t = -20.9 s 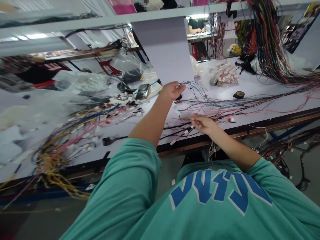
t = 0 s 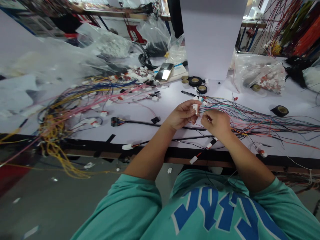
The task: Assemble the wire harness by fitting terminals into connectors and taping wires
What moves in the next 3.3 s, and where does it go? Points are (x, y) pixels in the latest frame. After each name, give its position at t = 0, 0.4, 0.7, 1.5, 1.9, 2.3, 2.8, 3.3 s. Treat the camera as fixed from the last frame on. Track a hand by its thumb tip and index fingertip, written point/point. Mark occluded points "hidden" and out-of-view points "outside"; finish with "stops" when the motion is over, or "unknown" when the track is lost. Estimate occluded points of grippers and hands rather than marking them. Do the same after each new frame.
left hand: (196, 113)/(200, 105) (197, 113)/(201, 105) (197, 112)/(200, 106) (201, 114)/(203, 108) (201, 117)/(200, 109) (205, 120)/(202, 111) (200, 111)/(196, 108) unknown
right hand: (203, 118)/(203, 123) (203, 118)/(203, 124) (203, 117)/(203, 123) (202, 117)/(202, 122) (200, 115)/(198, 119) (197, 116)/(196, 119) (197, 116)/(194, 118) (224, 110)/(218, 110)

